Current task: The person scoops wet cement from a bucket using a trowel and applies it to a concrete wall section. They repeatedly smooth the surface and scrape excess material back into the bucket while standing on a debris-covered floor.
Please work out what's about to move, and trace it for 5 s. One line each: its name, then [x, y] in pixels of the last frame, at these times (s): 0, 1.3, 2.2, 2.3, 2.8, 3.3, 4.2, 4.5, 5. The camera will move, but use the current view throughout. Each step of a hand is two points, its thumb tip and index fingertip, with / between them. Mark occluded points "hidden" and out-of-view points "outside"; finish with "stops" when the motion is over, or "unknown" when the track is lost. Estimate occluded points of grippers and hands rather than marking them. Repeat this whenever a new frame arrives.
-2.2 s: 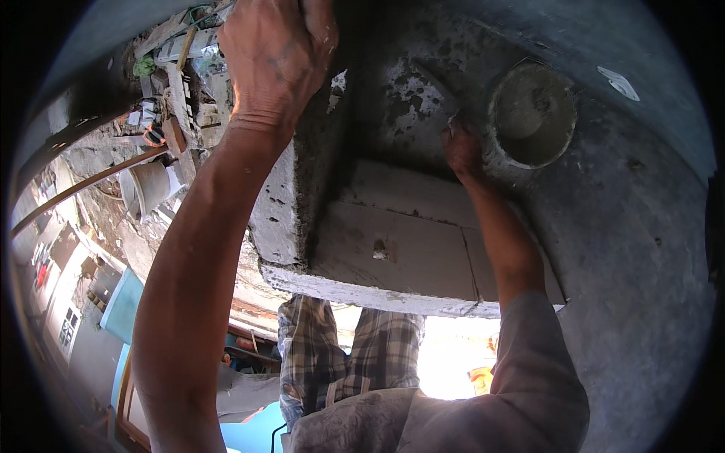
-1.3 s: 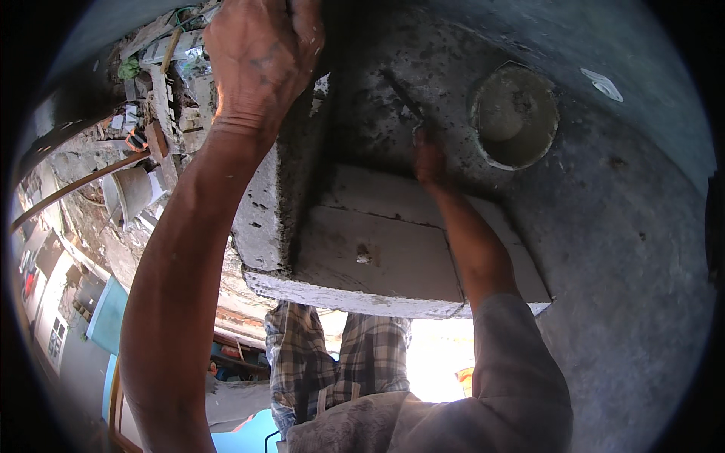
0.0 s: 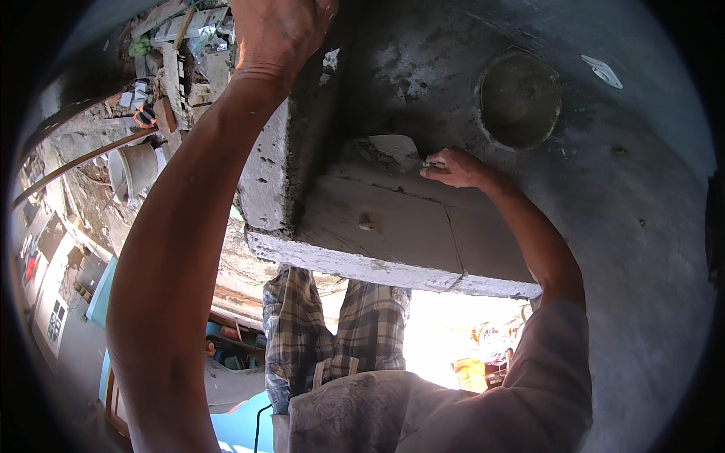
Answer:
steel trowel with wooden handle: [399, 154] hidden [558, 172] [627, 188] [596, 176] [582, 234] [350, 349] [369, 355] [358, 359]
left hand: outside outside outside outside outside outside [254, 331]/[249, 308] [245, 346]/[246, 328] [271, 346]/[270, 336]
right hand: [426, 173]/[430, 159] [522, 94]/[525, 85] [549, 196]/[557, 184] [577, 200]/[588, 193] [562, 203]/[576, 193] [535, 256]/[535, 254] [337, 354]/[337, 353] [349, 360]/[350, 359] [342, 362]/[340, 360]

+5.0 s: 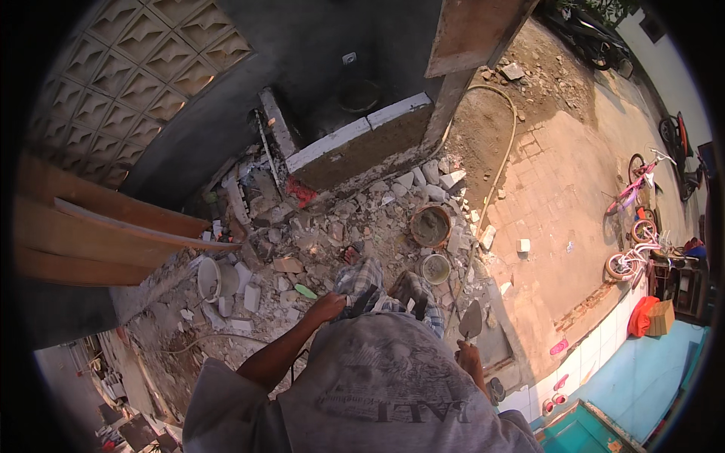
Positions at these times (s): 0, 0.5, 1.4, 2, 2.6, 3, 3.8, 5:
steel trowel with wooden handle: [470, 324] [467, 339] [447, 319] [453, 337] [455, 334] [457, 324] [456, 314] [513, 263]
orange bucket of mortar: [431, 225] [431, 225] [431, 225] [427, 227] [428, 228] [430, 225] [340, 264] [327, 265]
left hand: [343, 306]/[343, 303] [359, 308]/[353, 306] [401, 242]/[395, 239] [450, 224]/[444, 215] [448, 217]/[441, 208] [435, 244]/[425, 242] [344, 264]/[336, 277] [416, 308]/[403, 296]
right hand: [458, 340]/[458, 346] [457, 352]/[456, 359] [430, 328]/[427, 335] [436, 348]/[431, 354] [439, 346]/[434, 353] [441, 339]/[437, 345] [446, 329]/[445, 336] [506, 288]/[509, 293]

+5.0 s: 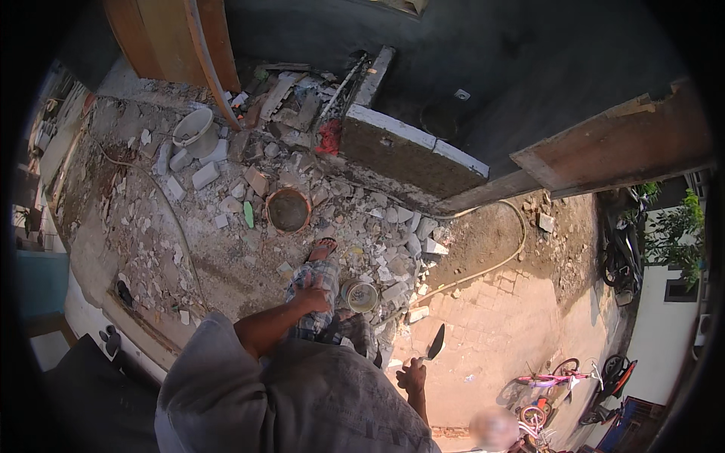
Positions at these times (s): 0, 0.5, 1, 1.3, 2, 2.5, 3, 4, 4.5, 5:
steel trowel with wooden handle: [435, 345] [419, 363] [404, 380] [396, 382] [390, 384] [385, 385] [392, 375] [456, 242] [465, 172] [472, 150]
left hand: [332, 310]/[328, 291] [328, 302]/[325, 297] [318, 321]/[317, 300] [314, 326]/[326, 313] [318, 318]/[325, 314] [318, 313]/[324, 306] [310, 261]/[311, 252] [270, 212]/[268, 220] [298, 172]/[292, 177] [356, 121]/[347, 119]
right hand: [413, 360]/[411, 365] [403, 381]/[402, 385] [396, 386]/[392, 389] [389, 390]/[384, 393] [363, 395]/[359, 398] [369, 391]/[363, 396] [367, 391]/[372, 382] [441, 258]/[439, 267] [459, 198]/[461, 203] [474, 172]/[473, 177]

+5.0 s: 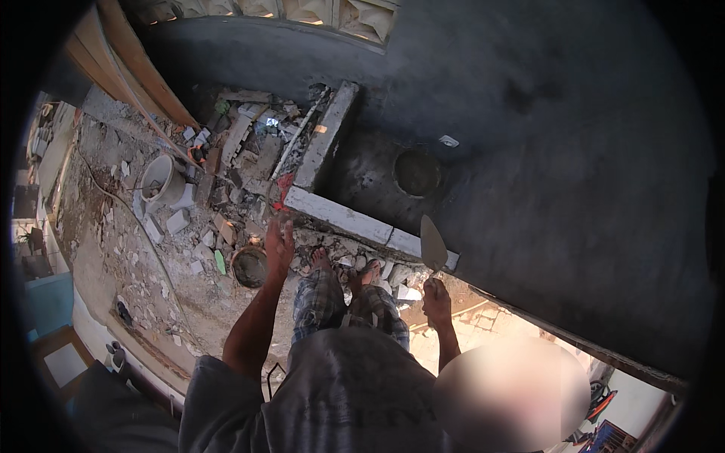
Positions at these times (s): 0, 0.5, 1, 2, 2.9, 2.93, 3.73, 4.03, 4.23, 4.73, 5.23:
steel trowel with wooden handle: [434, 249] [423, 159] [427, 96] [406, 113] [410, 140] [413, 143] [427, 157] [420, 180] [417, 189] [426, 179] [412, 186]
left hand: [288, 224]/[281, 216] [311, 161]/[304, 153] [313, 131]/[296, 126] stops
right hand: [428, 283]/[428, 284] [414, 188]/[422, 187] [420, 123]/[426, 119] [407, 136]/[413, 133] [422, 153]/[428, 150] [424, 154]/[429, 151] [433, 175]/[439, 171] [424, 197]/[429, 196] [427, 202]/[431, 203] [435, 186]/[441, 183] [419, 189]/[423, 196]

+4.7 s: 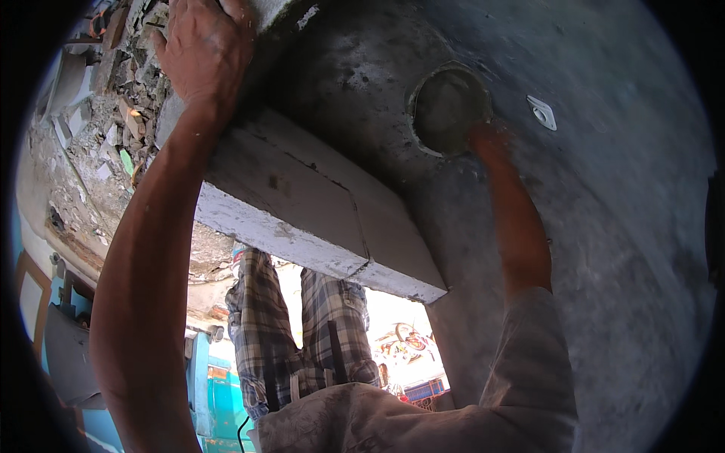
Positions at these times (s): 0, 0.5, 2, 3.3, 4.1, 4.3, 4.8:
steel trowel with wooden handle: [459, 113] [434, 124] [439, 104] [467, 116] [446, 121] [441, 123] [496, 99]
right hand: [467, 134]/[477, 134] [444, 136]/[443, 148] [440, 133]/[442, 135] [466, 143]/[476, 144] [433, 155]/[435, 166] [434, 157]/[437, 168] [458, 136]/[455, 133]

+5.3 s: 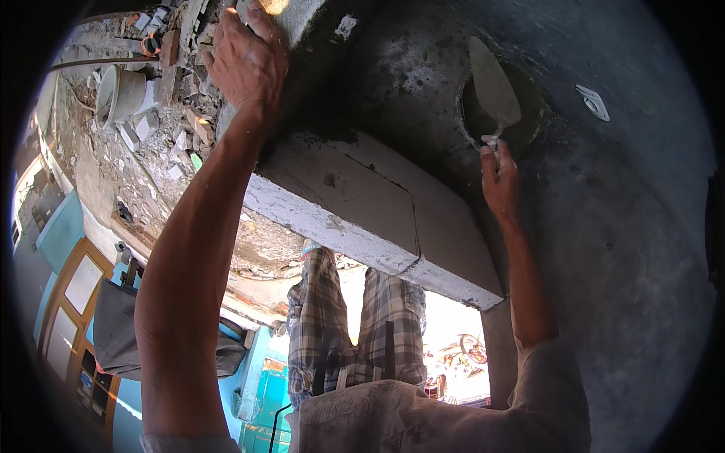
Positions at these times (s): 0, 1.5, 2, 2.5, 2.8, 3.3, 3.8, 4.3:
steel trowel with wooden handle: [496, 95] [563, 112] [475, 113] [504, 113] [487, 128] [513, 90] [427, 113] [355, 118]
right hand: [488, 149]/[488, 144] [547, 155]/[536, 158] [470, 177]/[469, 169] [511, 134]/[517, 141] [506, 155]/[509, 169] [508, 136]/[504, 143] [437, 162]/[440, 156] [384, 126]/[385, 129]

